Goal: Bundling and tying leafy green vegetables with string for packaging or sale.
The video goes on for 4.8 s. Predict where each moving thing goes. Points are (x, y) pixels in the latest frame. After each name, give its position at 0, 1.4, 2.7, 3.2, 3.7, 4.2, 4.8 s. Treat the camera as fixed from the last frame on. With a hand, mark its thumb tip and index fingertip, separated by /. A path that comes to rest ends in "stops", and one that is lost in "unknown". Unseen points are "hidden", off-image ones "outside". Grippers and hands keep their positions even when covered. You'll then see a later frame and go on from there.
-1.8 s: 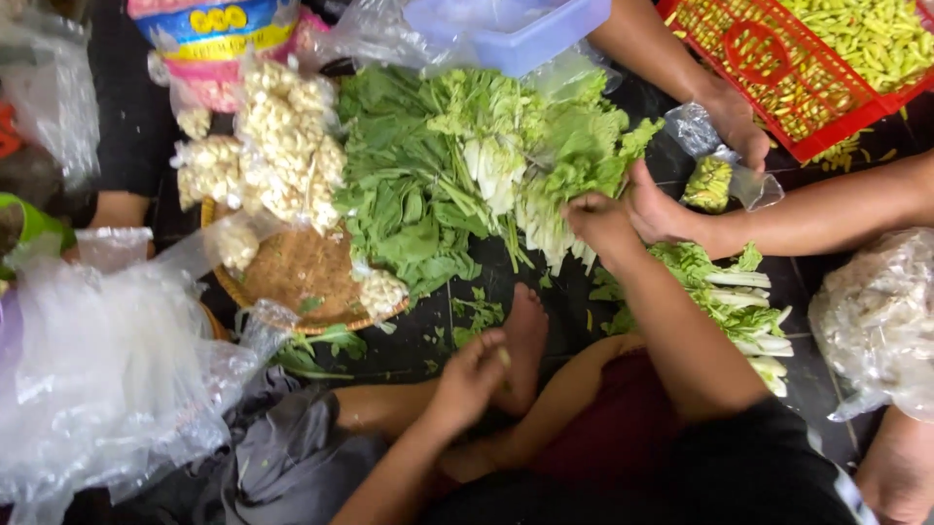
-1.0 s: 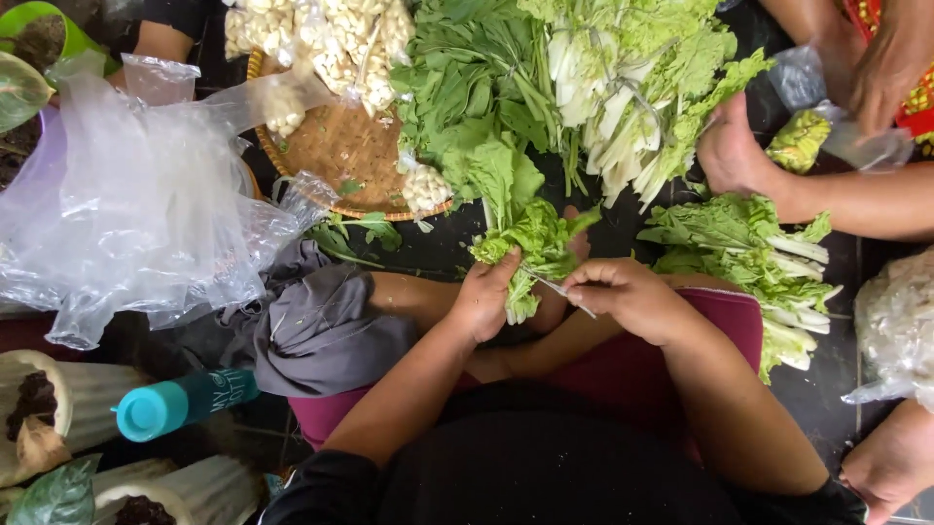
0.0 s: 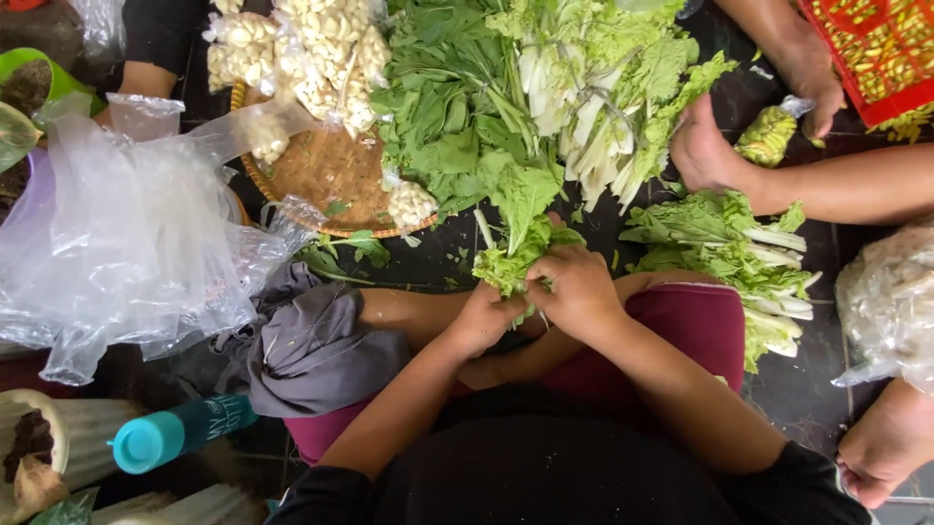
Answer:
bunch of napa cabbage leaves: (522, 241) (637, 242) (765, 235) stops
bunch of napa cabbage leaves: hidden hidden (664, 111) (675, 122) (536, 232) (529, 220) (530, 223)
left hand: (530, 283)/(531, 288) (653, 312)/(647, 267) (589, 306)/(590, 266) (558, 258)/(555, 241) (551, 265)/(561, 259) (571, 285)/(520, 266) (547, 273)/(560, 271)
right hand: (527, 283)/(532, 278) (773, 381)/(755, 332) (658, 180)/(668, 155) (664, 171)/(671, 151) (589, 263)/(580, 243) (556, 252)/(563, 239) (647, 187)/(641, 194)

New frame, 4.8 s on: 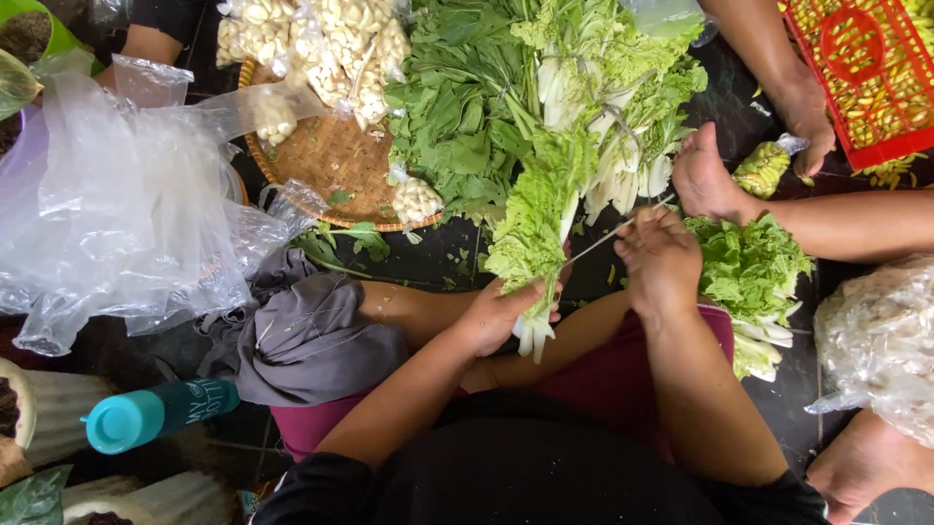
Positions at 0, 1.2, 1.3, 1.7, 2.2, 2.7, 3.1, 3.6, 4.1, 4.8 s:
bunch of napa cabbage leaves: (537, 233) (512, 234) (500, 231) (532, 212) (718, 285) (714, 289) (757, 279) stops
thin pale string: (598, 242) (631, 364) (708, 379) hidden hidden hidden hidden hidden hidden hidden
left hand: (547, 284)/(559, 283) (532, 266)/(533, 246) (516, 274)/(516, 264) (564, 282)/(567, 282) (694, 397)/(702, 318) (627, 343)/(626, 285) (589, 327)/(582, 289) (523, 304)/(522, 283) (527, 287)/(530, 271) (503, 269)/(504, 261)
right hand: (649, 209)/(643, 216) (737, 336)/(737, 334) (794, 377)/(771, 367) outside (689, 312)/(708, 306) (755, 346)/(771, 298) (743, 241)/(751, 236) (584, 71)/(606, 67) (602, 84)/(617, 82) outside

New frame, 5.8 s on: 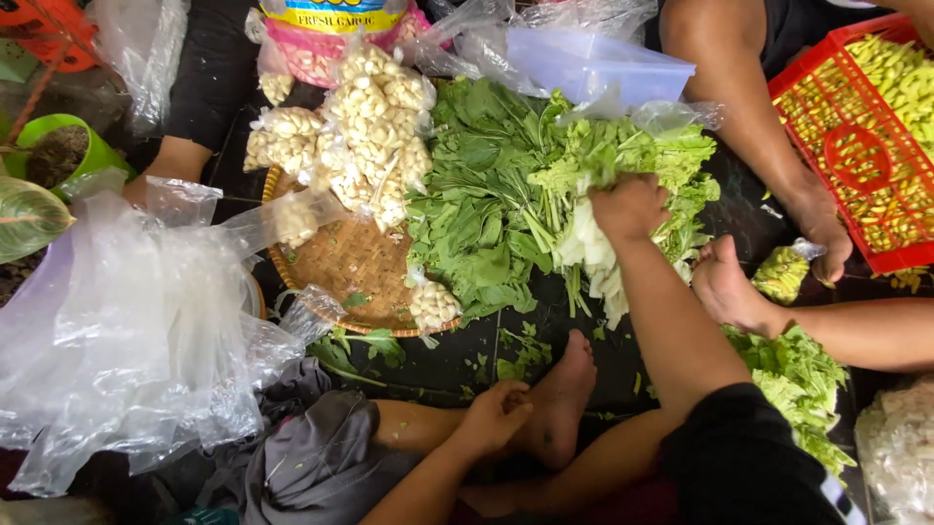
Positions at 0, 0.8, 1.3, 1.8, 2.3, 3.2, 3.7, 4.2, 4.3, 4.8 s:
bunch of napa cabbage leaves: (591, 204) (550, 401) (561, 422) (554, 413) (553, 405) (548, 408) (556, 406) (551, 395) (551, 395) (546, 385)
thin pale string: hidden (587, 406) (580, 426) (568, 422) hidden hidden (567, 448) (581, 465) (584, 469) (602, 490)
left hand: (529, 404)/(526, 389) (569, 408)/(577, 405) (588, 426)/(584, 434) (597, 454)/(550, 421) (588, 445)/(572, 439) (571, 436)/(553, 455) (565, 433)/(550, 447) (558, 423)/(542, 434) (557, 422)/(540, 432) (554, 421)/(531, 430)
right hand: (592, 190)/(607, 187) (602, 390)/(593, 378) (593, 419)/(593, 410) (621, 408)/(614, 400) (570, 451)/(578, 450) (559, 442)/(563, 439) (567, 453)/(564, 449) (586, 443)/(582, 427) (579, 455)/(579, 444) (589, 440)/(580, 420)

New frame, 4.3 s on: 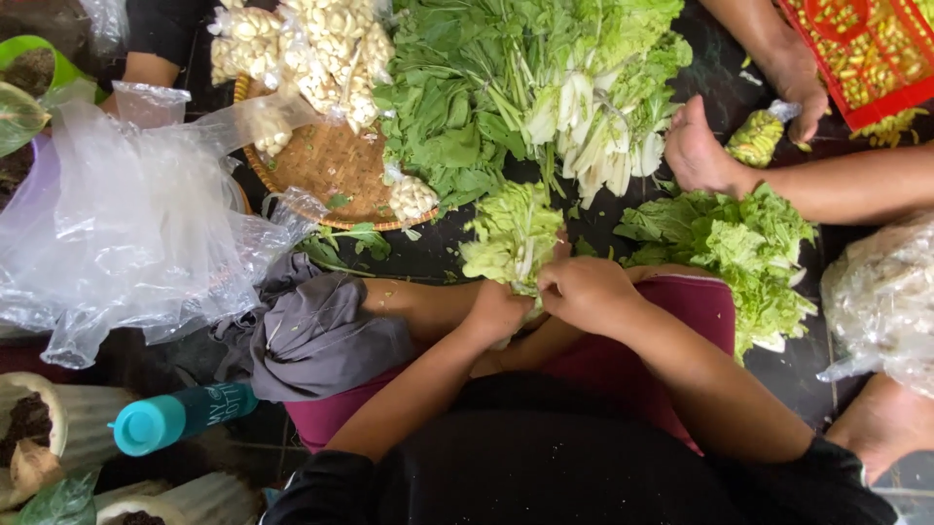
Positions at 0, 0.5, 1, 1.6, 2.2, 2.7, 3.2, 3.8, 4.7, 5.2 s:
bunch of napa cabbage leaves: (514, 245) (516, 250) (520, 238) (523, 228) (632, 213) (782, 312) (836, 346) (720, 315) (750, 300) (750, 300)
small bunch of napa cabbage leaves: hidden hidden hidden hidden hidden hidden hidden (636, 97) (567, 74) (544, 127)
thin pale string: (544, 303) (556, 314) (581, 336) hidden hidden hidden hidden hidden hidden hidden
left hand: (530, 287)/(517, 300) (529, 289)/(510, 302) (536, 303)/(506, 311) (541, 273)/(535, 255) (631, 270)/(622, 253) (819, 386)/(765, 312) (821, 432)/(812, 352) (642, 279)/(649, 244) (474, 270)/(476, 252) (511, 184)/(508, 185)
right hand: (542, 296)/(543, 290) (544, 272)/(536, 258) (534, 298)/(536, 315) outside outside (762, 363)/(780, 336) (785, 358)/(764, 348) (722, 377)/(715, 320) (567, 88)/(589, 76) (545, 198)/(548, 196)

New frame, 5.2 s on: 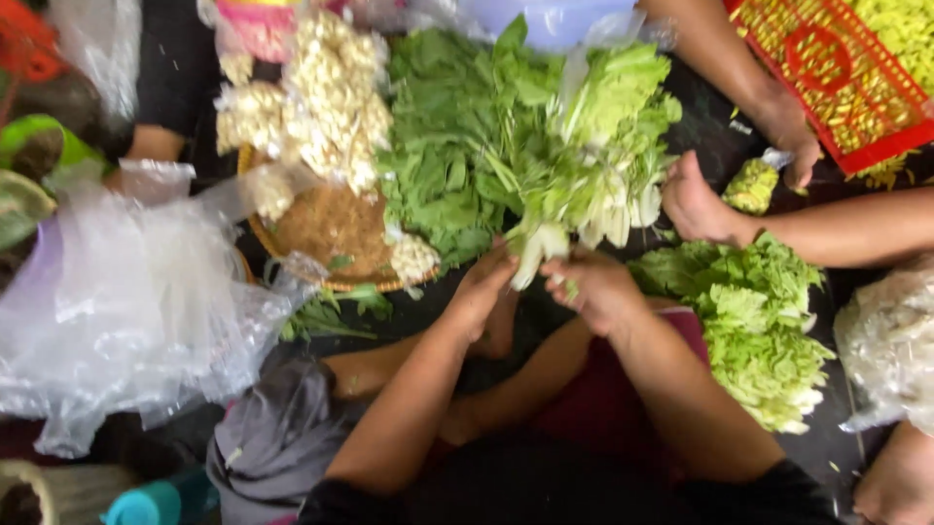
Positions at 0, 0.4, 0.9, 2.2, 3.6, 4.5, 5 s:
small bunch of napa cabbage leaves: (543, 211) (501, 313) (480, 350) (451, 326) (482, 307) (865, 414) (762, 407)
left hand: (512, 255)/(509, 251) (518, 335)/(506, 318) (512, 367)/(498, 351) (489, 357)/(485, 363) (457, 344)/(453, 314) (729, 463)/(723, 419) (713, 511)/(718, 457)
right hand: (547, 267)/(549, 263) (536, 328)/(537, 313) (500, 345)/(510, 350) (515, 357)/(504, 350) (887, 425)/(878, 418) (804, 427)/(764, 401) (779, 446)/(793, 375)

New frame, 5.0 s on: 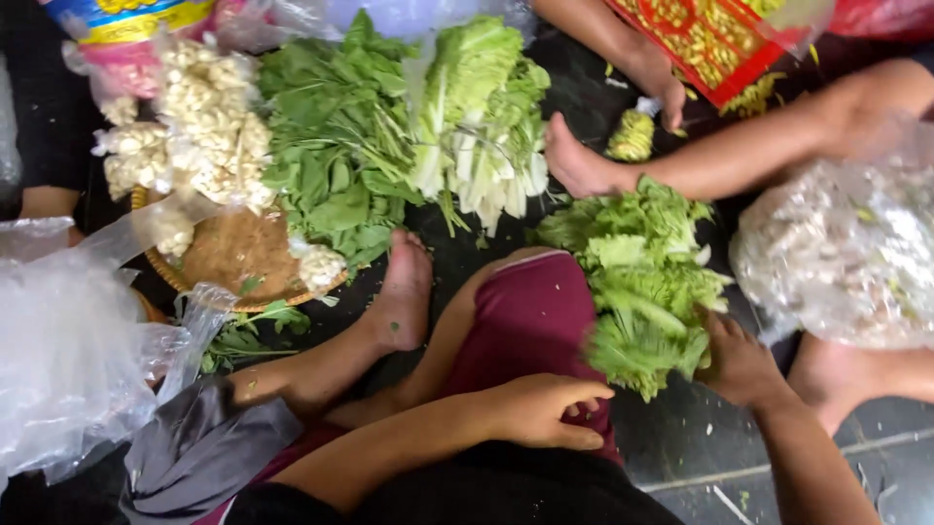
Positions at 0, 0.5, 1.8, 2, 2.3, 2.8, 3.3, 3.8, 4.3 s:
small bunch of napa cabbage leaves: (649, 338) (596, 337) stops
bunch of napa cabbage leaves: (489, 175) (489, 175) (397, 306) (404, 305) (412, 294) (402, 298) (402, 299) (396, 296) (404, 295)
thin pale string: hidden hidden (403, 331) (395, 331) (406, 306) (397, 310) (403, 301) (388, 330) (390, 303)
left hand: (596, 444)/(610, 393) (472, 346)/(475, 330) (366, 321)/(377, 305) (378, 326)/(384, 309) (379, 330)/(393, 313) (378, 328)/(381, 310) (374, 327)/(386, 304) (378, 325)/(379, 304) (387, 334)/(373, 301)
right hand: (691, 374)/(691, 304) (490, 185)/(497, 162) (414, 333)/(408, 313) (405, 337)/(408, 331) (421, 295)/(420, 308) (402, 330)/(405, 311) (420, 280)/(419, 273) (399, 329)/(395, 327) (423, 282)/(414, 278)

